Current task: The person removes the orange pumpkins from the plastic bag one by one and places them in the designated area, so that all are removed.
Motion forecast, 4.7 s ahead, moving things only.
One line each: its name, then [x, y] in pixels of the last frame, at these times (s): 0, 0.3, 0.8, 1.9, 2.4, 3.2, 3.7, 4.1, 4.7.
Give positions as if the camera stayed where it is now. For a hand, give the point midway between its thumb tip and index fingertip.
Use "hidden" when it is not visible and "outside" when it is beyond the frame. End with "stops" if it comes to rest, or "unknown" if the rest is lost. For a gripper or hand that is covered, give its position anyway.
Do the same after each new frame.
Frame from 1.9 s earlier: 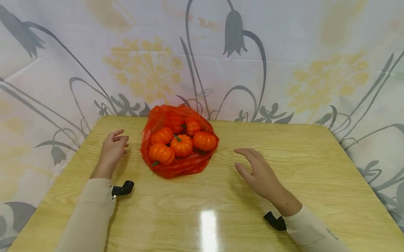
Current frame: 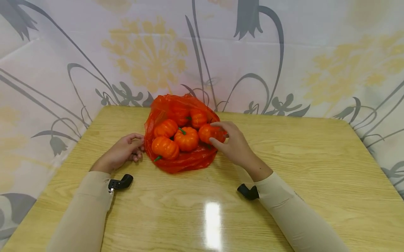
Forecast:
small orange pumpkin with green stem: [210, 134] [211, 134] [211, 135] [212, 137] [213, 138] [214, 141] [220, 142] [233, 139] [246, 131]
right hand: [212, 132] [215, 133] [213, 137] [213, 139] [213, 137] [213, 141] [218, 142] [231, 138] [244, 129]

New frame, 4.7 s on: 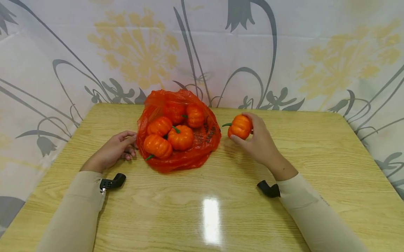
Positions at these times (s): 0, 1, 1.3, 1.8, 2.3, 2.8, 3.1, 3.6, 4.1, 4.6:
small orange pumpkin with green stem: [241, 127] [258, 124] [257, 126] [257, 127] [255, 128] [255, 127] [255, 128] [255, 127] [254, 128] [251, 129]
right hand: [238, 125] [257, 119] [256, 121] [255, 123] [254, 123] [254, 125] [255, 124] [256, 125] stops

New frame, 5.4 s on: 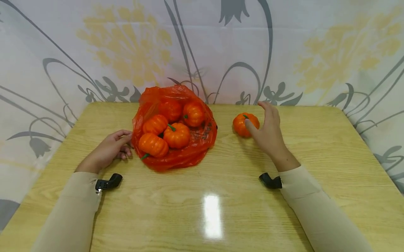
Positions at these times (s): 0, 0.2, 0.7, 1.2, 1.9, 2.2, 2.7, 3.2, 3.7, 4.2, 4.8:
right hand: [253, 111] [249, 112] [233, 122] [220, 133] [207, 148] [203, 152] [201, 155] [199, 158] [199, 162] [199, 165] [200, 169]

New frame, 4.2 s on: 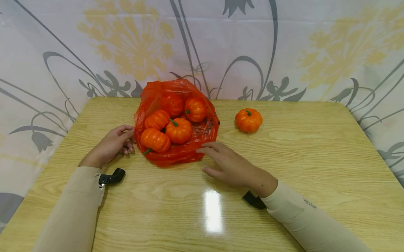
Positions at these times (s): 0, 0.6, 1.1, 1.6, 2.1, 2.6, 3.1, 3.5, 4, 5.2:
small orange pumpkin with green stem: [179, 130] [179, 130] [179, 130] [179, 130] [179, 130] [179, 130] [178, 129] [178, 130] [179, 132] [185, 137]
right hand: [201, 160] [202, 165] [202, 166] [201, 163] [190, 138] [185, 131] [181, 127] [182, 128] [183, 131] [191, 138]

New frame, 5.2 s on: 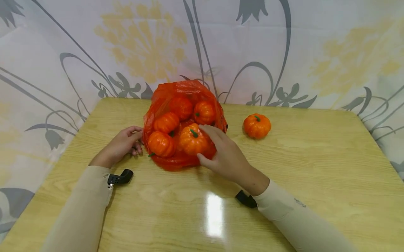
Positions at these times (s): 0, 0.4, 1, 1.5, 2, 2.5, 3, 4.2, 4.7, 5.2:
small orange pumpkin with green stem: [194, 140] [206, 143] [229, 141] [248, 131] [266, 123] [279, 118] [286, 121] [285, 130] stops
right hand: [200, 141] [212, 145] [234, 143] [254, 132] [270, 123] [283, 117] [290, 118] [288, 127] [286, 127] [272, 127]

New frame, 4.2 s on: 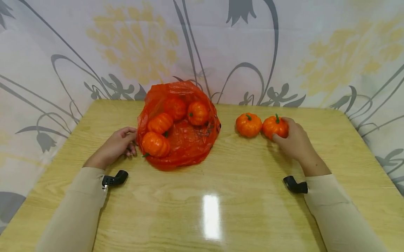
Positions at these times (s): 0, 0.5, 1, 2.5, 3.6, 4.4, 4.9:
right hand: [279, 126] [277, 126] [264, 126] [210, 142] [200, 141] [185, 146] [185, 148]

